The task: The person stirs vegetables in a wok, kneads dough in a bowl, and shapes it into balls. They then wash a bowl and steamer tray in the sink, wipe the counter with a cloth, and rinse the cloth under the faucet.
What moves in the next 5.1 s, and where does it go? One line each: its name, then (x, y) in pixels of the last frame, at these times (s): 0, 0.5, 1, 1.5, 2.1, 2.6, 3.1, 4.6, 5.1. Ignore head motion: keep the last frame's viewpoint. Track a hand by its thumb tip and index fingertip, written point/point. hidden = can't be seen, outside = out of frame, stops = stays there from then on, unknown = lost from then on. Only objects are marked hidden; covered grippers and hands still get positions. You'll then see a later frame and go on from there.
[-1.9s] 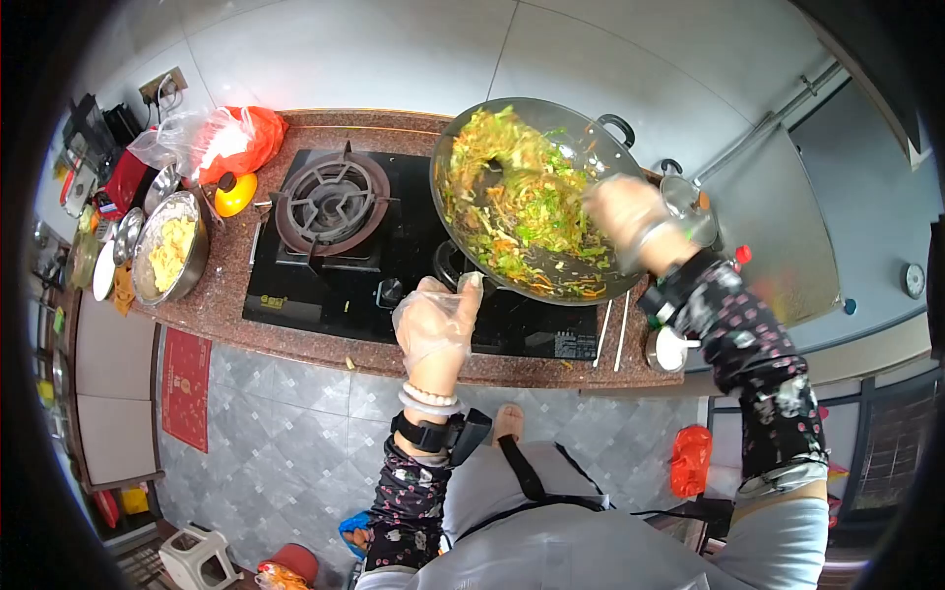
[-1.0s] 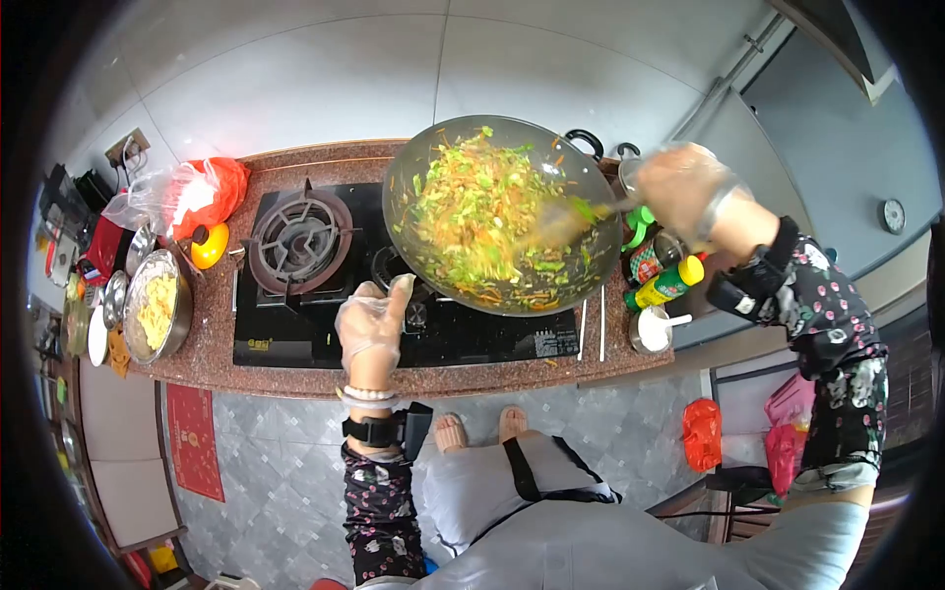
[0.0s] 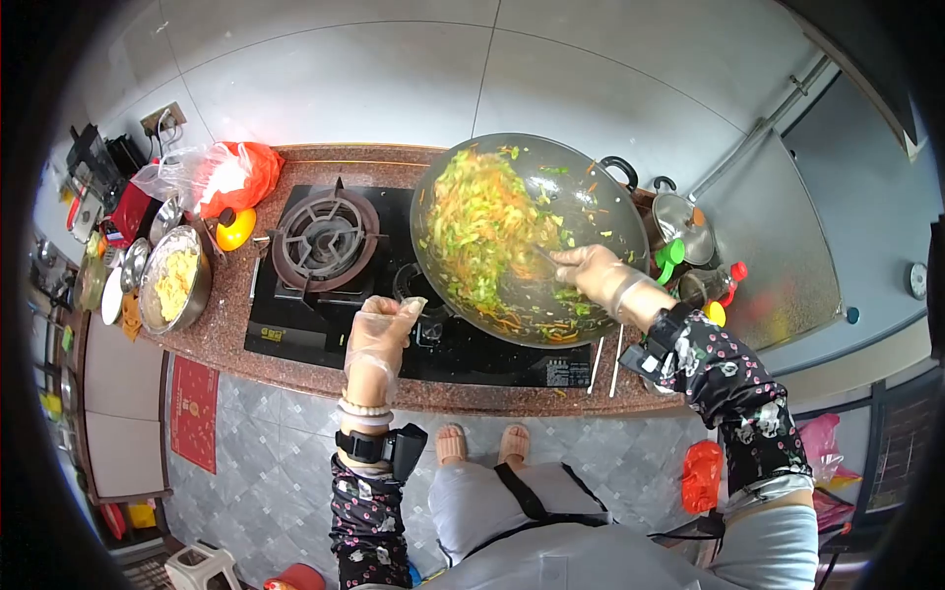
long metal spatula: (543, 260) (600, 214) (599, 257) (611, 213) (572, 156) (615, 206) (581, 275) (662, 255) (617, 286)
stir-fried shredded vegetables: (487, 229) (512, 232) (513, 246) (516, 245) (511, 263) (525, 263) (508, 255) (540, 240) (548, 247)
left hand: (421, 303)/(401, 313) (421, 304)/(401, 314) (420, 305)/(402, 314) (417, 307)/(407, 320) (412, 310)/(397, 334) (427, 312)/(402, 330) (432, 317)/(413, 336) (349, 381)/(342, 392) (313, 493)/(318, 509)
right hand: (556, 269)/(551, 251) (638, 218)/(639, 224) (641, 270)/(639, 253) (645, 214)/(653, 213) (619, 159)/(628, 160) (693, 205)/(695, 195) (608, 292)/(618, 289) (713, 284)/(708, 267) (677, 312)/(669, 299)

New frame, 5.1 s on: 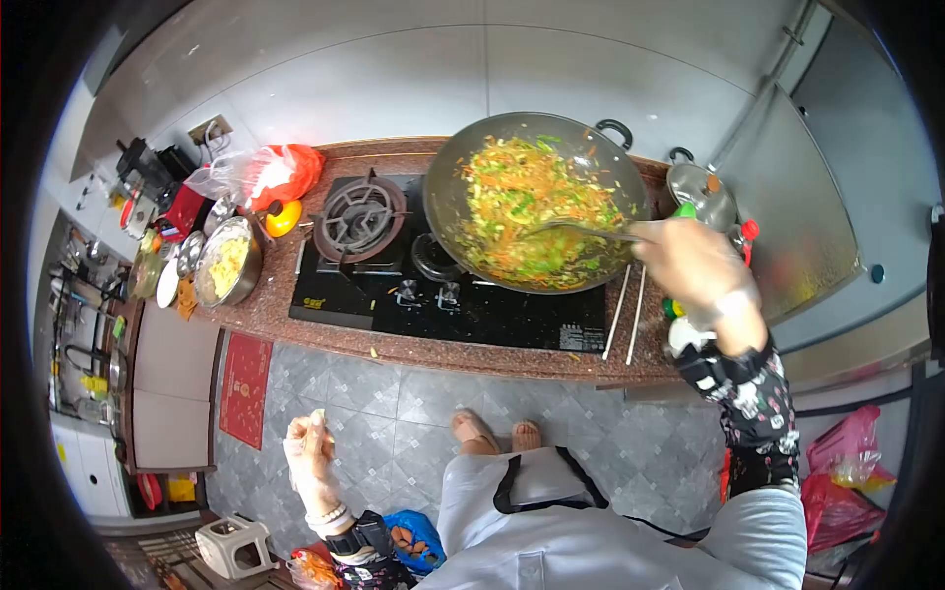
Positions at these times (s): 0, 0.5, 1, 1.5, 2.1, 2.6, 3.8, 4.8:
long metal spatula: (598, 233) (518, 203) (520, 260) (437, 290) stops
stir-fried shredded vegetables: (534, 204) (515, 204) (502, 195) stops
left hand: (318, 412)/(321, 429) (245, 364)/(247, 376) (177, 361)/(181, 371) (143, 337)/(146, 346) (164, 297)/(169, 298) (207, 265)/(204, 250) (204, 265)/(203, 250) (199, 254)/(206, 250)
right hand: (646, 248)/(642, 238) (529, 230)/(539, 236) (509, 307)/(518, 283) (229, 255)/(240, 261) (193, 270)/(201, 269) (234, 244)/(245, 243) (213, 284)/(217, 269) (202, 274)/(212, 275)

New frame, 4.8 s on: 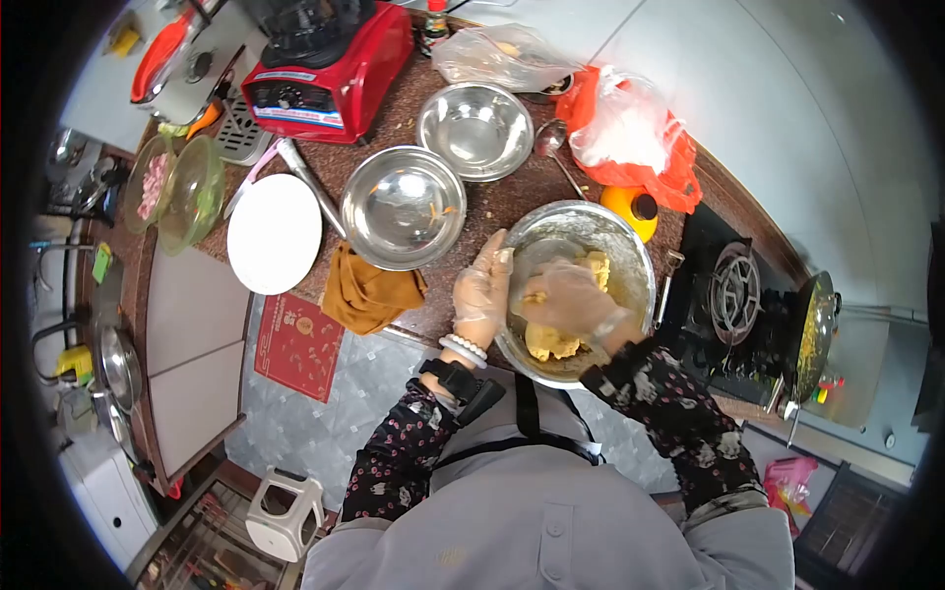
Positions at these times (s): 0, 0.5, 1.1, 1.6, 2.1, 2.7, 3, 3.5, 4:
yellow dough mass: (561, 307) (581, 299) (562, 300) (569, 311) (553, 319) (559, 312) (559, 332) (561, 326) (563, 325)
left hand: (506, 253)/(500, 233) (508, 256)/(500, 230) (509, 262)/(496, 233) (514, 267)/(504, 246) (521, 268)/(514, 246) stops
right hand: (524, 308)/(531, 301) (578, 326)/(575, 309) (527, 284)/(519, 267) (577, 254)/(577, 241) (539, 310)/(565, 301) (553, 249)/(553, 249) (539, 301)/(544, 299) (542, 310)/(545, 303) (526, 295)/(532, 297)

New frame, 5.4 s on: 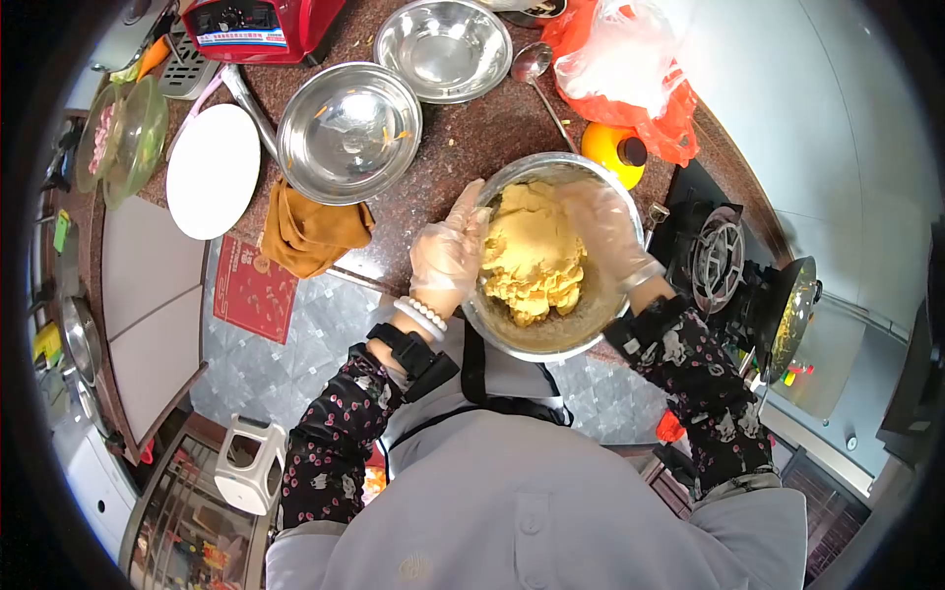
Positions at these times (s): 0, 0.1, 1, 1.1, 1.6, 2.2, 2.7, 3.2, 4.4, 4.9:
yellow dough mass: (533, 251) (535, 251) (525, 263) (526, 265) (526, 263) (533, 266) (525, 267) (525, 252) (511, 267) (569, 290)
left hand: (485, 211)/(476, 183) (485, 212)/(478, 183) (482, 207)/(476, 179) (483, 208)/(476, 178) (477, 210)/(472, 182) (483, 212)/(481, 183) (479, 214)/(476, 180) (486, 205)/(480, 179) (486, 208)/(466, 175) (637, 283)/(650, 267)
right hand: (553, 211)/(549, 195) (570, 196)/(568, 192) (515, 273)/(515, 249) (511, 262)/(513, 243) (492, 221)/(497, 221) (539, 264)/(540, 233) (498, 219)/(497, 201) (560, 200)/(554, 173) (510, 260)/(511, 215) (574, 284)/(609, 246)

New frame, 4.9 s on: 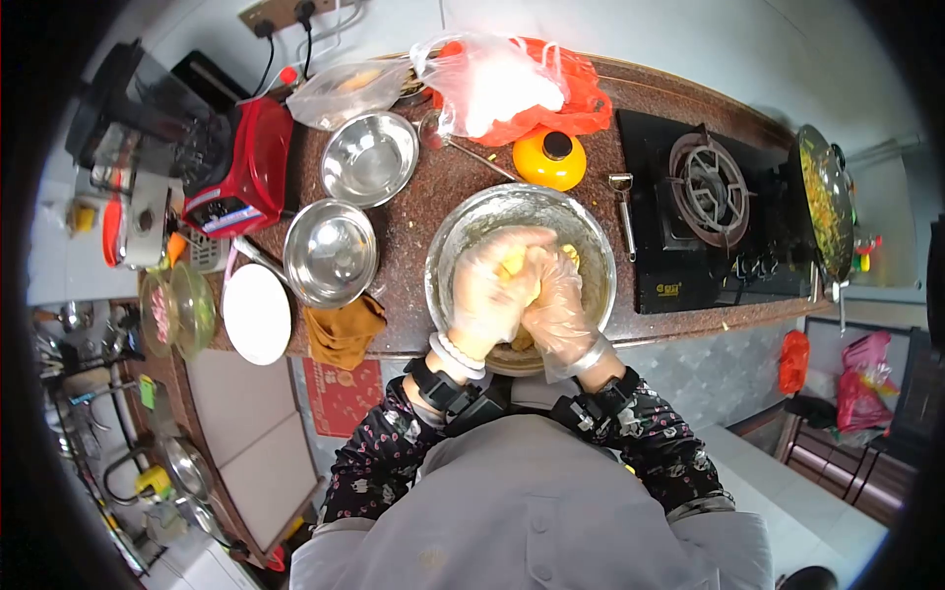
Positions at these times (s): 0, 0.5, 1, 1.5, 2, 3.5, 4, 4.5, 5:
small yellow dough ball: (514, 263) (481, 269) (469, 295) (473, 294) (476, 292) hidden (488, 280) (494, 271) (500, 263)
left hand: (540, 261)/(546, 242) (461, 214)/(485, 226) (529, 314)/(506, 253) (531, 332)/(533, 312) (475, 264)/(494, 271) (428, 232)/(488, 240) (480, 217)/(477, 265) (479, 237)/(546, 237) (481, 269)/(529, 246)
right hand: (509, 289)/(515, 243) (535, 294)/(534, 245) (520, 286)/(527, 269) (526, 316)/(526, 304) (531, 289)/(542, 258) (449, 268)/(452, 262) (606, 273)/(563, 255) (525, 293)/(519, 257) (533, 291)/(518, 275)

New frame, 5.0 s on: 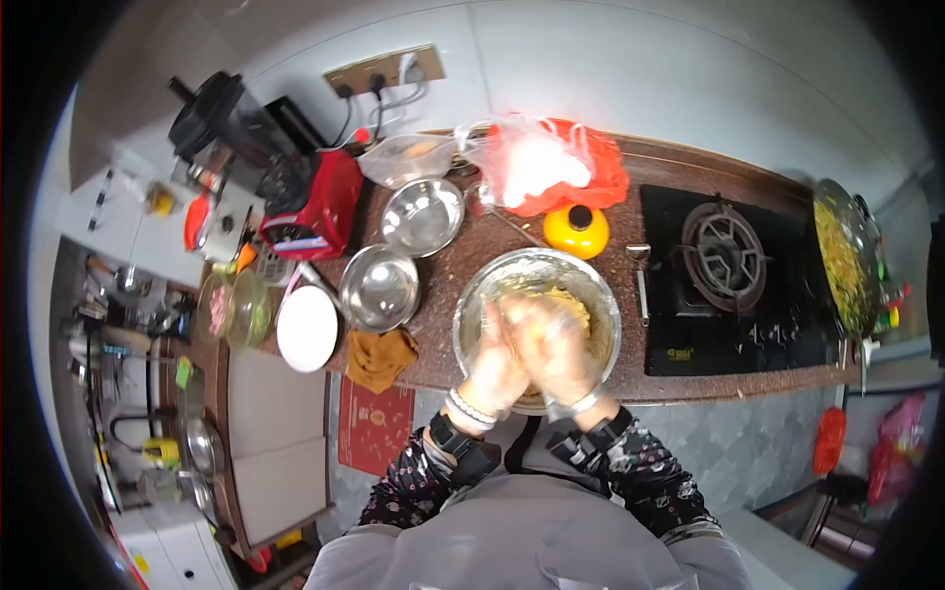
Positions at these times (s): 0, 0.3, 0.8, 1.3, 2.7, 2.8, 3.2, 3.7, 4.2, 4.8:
small yellow dough ball: (519, 316) (523, 313) hidden hidden (508, 332) (508, 332) (508, 332) (508, 332) (508, 332) hidden
clear zip bag with food: (408, 159) (408, 159) (388, 143) (411, 343) (729, 177) (700, 145) (662, 146) (662, 146) (662, 146) hidden
white plate: (307, 327) (307, 327) (307, 327) (307, 327) (307, 327) (307, 327) (307, 327) (319, 324) (305, 337) (282, 338)
steel bowl with carrot scraps: (380, 288) (380, 288) (380, 288) (380, 288) (380, 288) (380, 288) (380, 288) (380, 288) (380, 232) (418, 218)
left hand: (486, 303)/(534, 295) (372, 220)/(356, 202) (338, 146)/(341, 147) (347, 311)/(357, 313) (750, 130)/(731, 140) (707, 106)/(698, 93) (426, 274)/(421, 254) (303, 356)/(309, 355) (280, 360)/(284, 352) (256, 371)/(264, 363)
right hand: (519, 321)/(510, 308) (523, 346)/(533, 305) (402, 242)/(404, 208) (387, 349)/(382, 326) (758, 516)/(753, 526) (762, 502)/(752, 518) (702, 473)/(705, 477) (365, 368)/(392, 353) (392, 268)/(398, 258) (435, 265)/(440, 255)

